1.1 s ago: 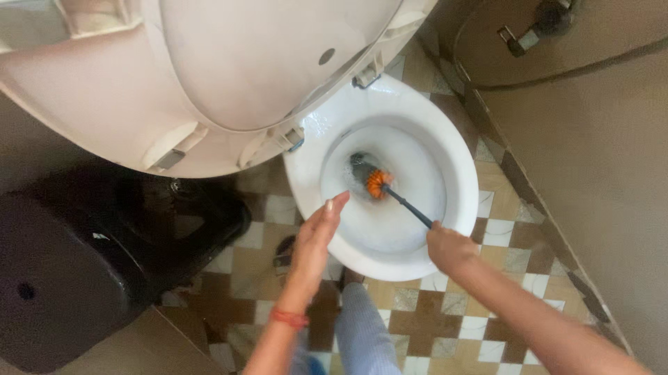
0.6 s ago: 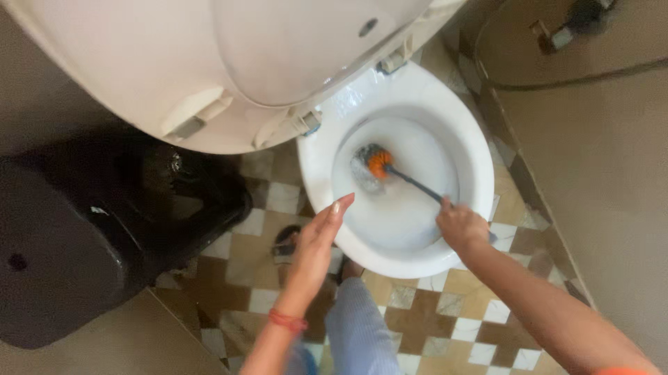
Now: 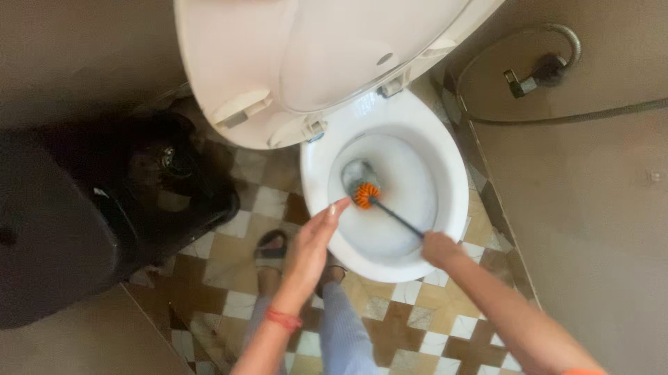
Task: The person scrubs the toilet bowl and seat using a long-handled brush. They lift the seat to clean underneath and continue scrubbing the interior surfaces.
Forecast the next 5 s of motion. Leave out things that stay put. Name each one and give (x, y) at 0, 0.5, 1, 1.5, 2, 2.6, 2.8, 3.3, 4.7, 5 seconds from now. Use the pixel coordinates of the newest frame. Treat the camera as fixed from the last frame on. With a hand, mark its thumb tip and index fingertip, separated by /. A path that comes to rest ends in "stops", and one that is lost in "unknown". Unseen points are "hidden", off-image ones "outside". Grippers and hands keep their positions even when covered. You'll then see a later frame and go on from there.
toilet brush with orange bristles and dark handle: (394, 216) (388, 220) (402, 200) (389, 224) (385, 247) (371, 206) (371, 217) (368, 214) (398, 232) (403, 220)
left hand: (330, 212)/(346, 203) (317, 226)/(335, 217) (315, 228)/(333, 216) (308, 243)/(327, 229) (308, 246)/(330, 233) (303, 228)/(322, 217) (312, 223)/(330, 212) (306, 221)/(326, 210) (320, 233)/(340, 220) (317, 235)/(334, 222)
right hand: (427, 245)/(429, 237) (411, 254)/(412, 250) (439, 235)/(434, 214) (415, 253)/(416, 250) (391, 275)/(391, 269) (374, 220)/(368, 223) (369, 227)/(366, 231) (367, 227)/(366, 231) (414, 272)/(418, 256) (443, 255)/(442, 250)

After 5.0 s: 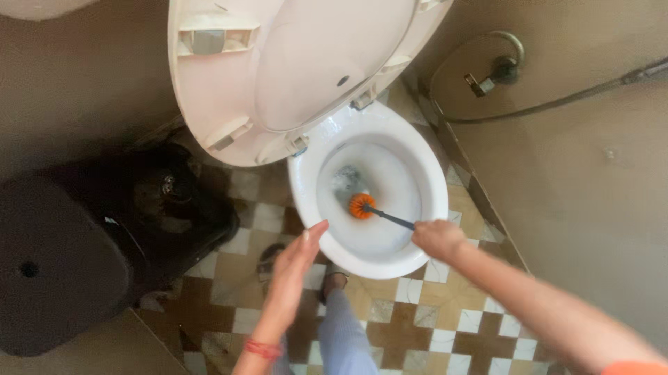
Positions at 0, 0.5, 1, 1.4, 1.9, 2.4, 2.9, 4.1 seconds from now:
toilet brush with orange bristles and dark handle: (390, 218) (379, 211) (382, 205) (372, 211) (361, 197) (366, 197) (403, 237) (357, 213)
left hand: (304, 235)/(321, 224) (306, 225)/(323, 214) (303, 231)/(321, 216) (280, 246)/(302, 230) (260, 255)/(284, 236) (260, 254)/(284, 233) (294, 249)/(316, 233) (315, 226)/(325, 217)
right hand: (430, 247)/(429, 242) (421, 230)/(420, 229) (420, 221)/(422, 221) (405, 218)/(403, 218) (389, 207)/(390, 206) (395, 202)/(403, 204) (427, 264)/(417, 266) (351, 222)/(347, 226)

